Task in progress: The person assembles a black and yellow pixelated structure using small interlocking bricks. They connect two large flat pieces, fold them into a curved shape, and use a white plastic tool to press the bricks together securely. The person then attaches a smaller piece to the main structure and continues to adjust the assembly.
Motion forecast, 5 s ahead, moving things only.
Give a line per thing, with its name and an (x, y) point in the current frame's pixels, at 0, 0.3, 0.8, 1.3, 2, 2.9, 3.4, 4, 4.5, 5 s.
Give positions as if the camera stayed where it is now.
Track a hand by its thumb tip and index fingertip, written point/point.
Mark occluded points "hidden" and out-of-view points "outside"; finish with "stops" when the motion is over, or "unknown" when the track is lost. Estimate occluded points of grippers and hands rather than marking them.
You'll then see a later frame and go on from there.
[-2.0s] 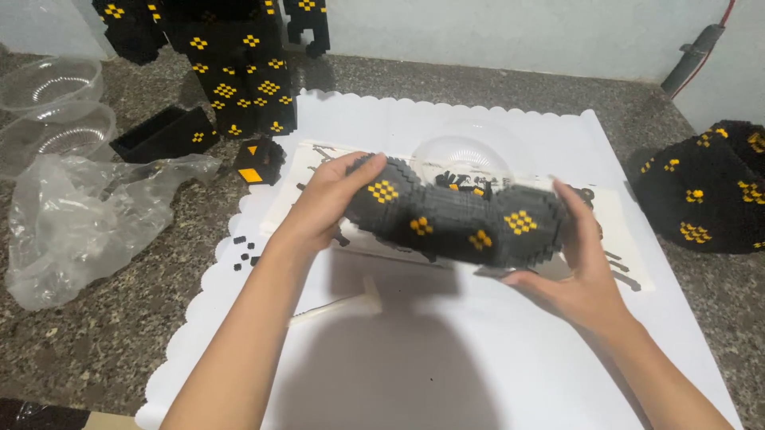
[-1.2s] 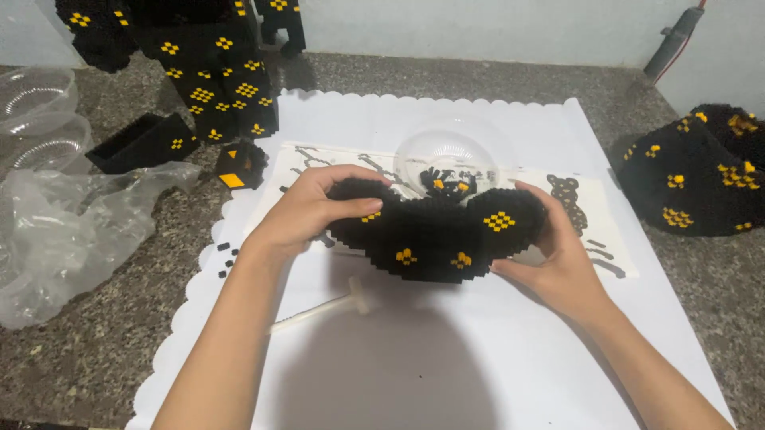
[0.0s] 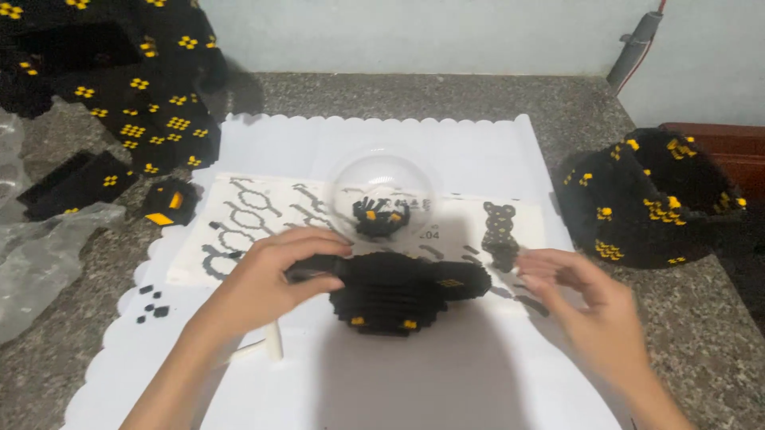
black and yellow brick head top with two ears: (388, 287) (419, 267) (419, 267) (383, 302) (253, 313) (374, 307) (390, 304) (310, 334) (310, 334) (377, 298)
round hollow black and yellow brick head base: (648, 201) (648, 201) (638, 186) (579, 218) (508, 261) (391, 316) (392, 321) (378, 340) (370, 353) (370, 353)
left hand: (341, 283)/(347, 256) (544, 236)/(525, 185) (611, 208)/(561, 175) (380, 349)/(379, 269) (279, 340)/(318, 192) (368, 353)/(390, 246) (379, 366)/(396, 254) (203, 274)/(139, 197) (335, 345)/(318, 229) (344, 359)/(355, 284)
right hand: (529, 280)/(526, 261) (622, 230)/(742, 213) (609, 220)/(725, 200) (582, 299)/(657, 238) (538, 330)/(554, 242) (434, 374)/(437, 287) (473, 326)/(488, 303) (471, 311)/(471, 305) (488, 347)/(527, 196) (402, 348)/(417, 252)

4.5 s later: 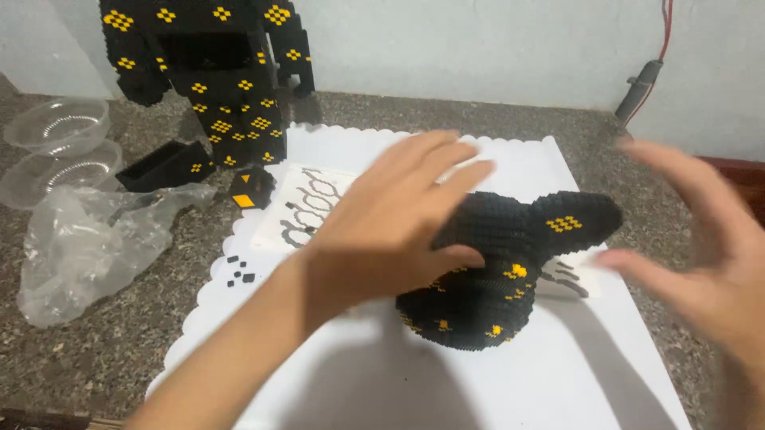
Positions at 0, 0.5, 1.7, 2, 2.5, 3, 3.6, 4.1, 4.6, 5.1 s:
black and yellow brick head top with two ears: (493, 227) (504, 231) (511, 231) (501, 237) (482, 229) (483, 230) (477, 228) (476, 226) (483, 226) (483, 225)
left hand: (474, 263)/(486, 165) (468, 284)/(467, 235) (472, 282)/(471, 245) (472, 292)/(471, 242) (377, 263)/(382, 267) (387, 252)/(394, 257) (398, 255)/(404, 270) (402, 243)/(392, 277) (430, 222)/(429, 207) (439, 210)/(442, 206)
right hand: (597, 263)/(635, 146) (505, 286)/(513, 215) (505, 287)/(517, 213) (512, 285)/(509, 212) (599, 246)/(625, 211) (546, 261)/(530, 223) (533, 252)/(506, 217) (557, 259)/(509, 226) (556, 250)/(523, 209) (537, 241)/(513, 216)

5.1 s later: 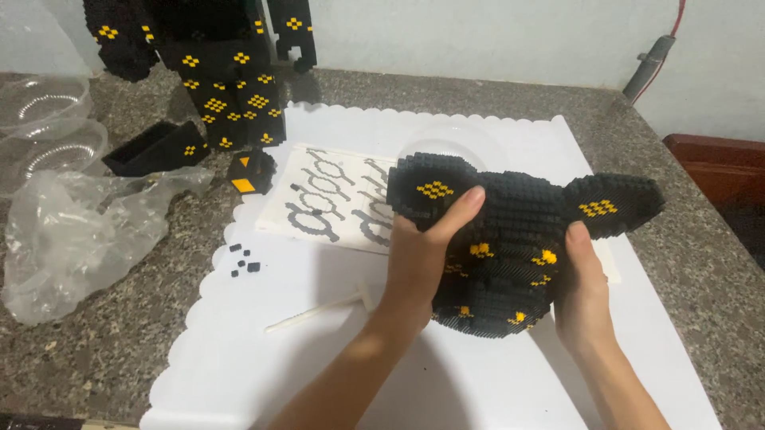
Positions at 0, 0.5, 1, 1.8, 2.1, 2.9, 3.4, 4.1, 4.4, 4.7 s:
black and yellow brick head top with two ears: (518, 211) (517, 212) (515, 217) (468, 199) (471, 216) (558, 213) (499, 217) (512, 219) stops
round hollow black and yellow brick head base: (494, 293) (488, 291) (483, 302) (449, 280) (478, 299) (501, 275) (470, 272) (484, 293) stops
left hand: (480, 195)/(478, 191) (472, 213)/(470, 191) (463, 291)/(442, 273) (440, 285)/(417, 237) (477, 301)/(411, 222) (526, 355)/(503, 294) (495, 361)/(471, 295) (497, 282)/(478, 206) stops
right hand: (577, 227)/(544, 202) (578, 231)/(538, 207) (496, 283)/(535, 234) (452, 266)/(486, 203) (488, 337)/(517, 244) outside/(557, 385) outside/(527, 369) (502, 383)/(511, 326) (496, 344)/(501, 293) (499, 305)/(501, 260)

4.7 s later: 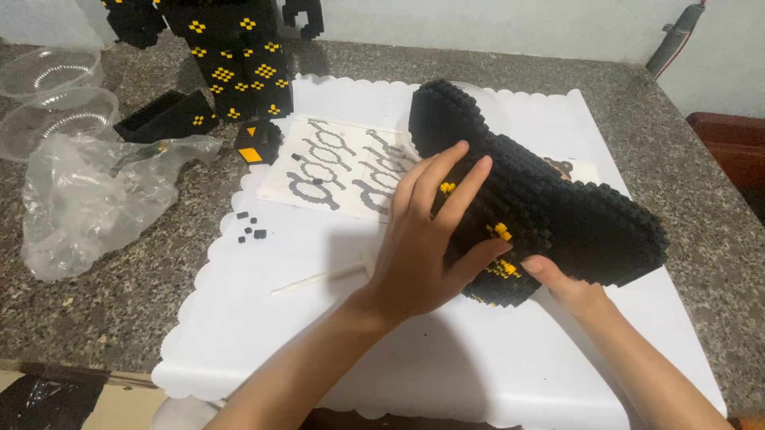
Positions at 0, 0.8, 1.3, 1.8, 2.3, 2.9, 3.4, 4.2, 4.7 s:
black and yellow brick head top with two ears: (524, 189) (507, 171) (507, 177) (508, 175) (517, 179) (524, 183) (526, 186) (523, 179) (520, 180)
round hollow black and yellow brick head base: (493, 265) (485, 244) (484, 244) (489, 245) (483, 244) (487, 247) (486, 250) (483, 244) (479, 245)
left hand: (505, 240)/(486, 165) (451, 212)/(406, 174) (461, 222)/(435, 188) (494, 196)/(483, 112) (475, 234)/(494, 148) (471, 239)/(488, 170) (475, 244)/(500, 166) (477, 236)/(492, 165) (486, 238)/(498, 161)
right hand: (507, 280)/(511, 237) (552, 225)/(539, 186) (566, 226)/(538, 139) (606, 209)/(600, 112) (559, 225)/(556, 177) (545, 236)/(535, 198) (543, 237)/(543, 165) (526, 253)/(526, 226) (525, 257)/(522, 223)

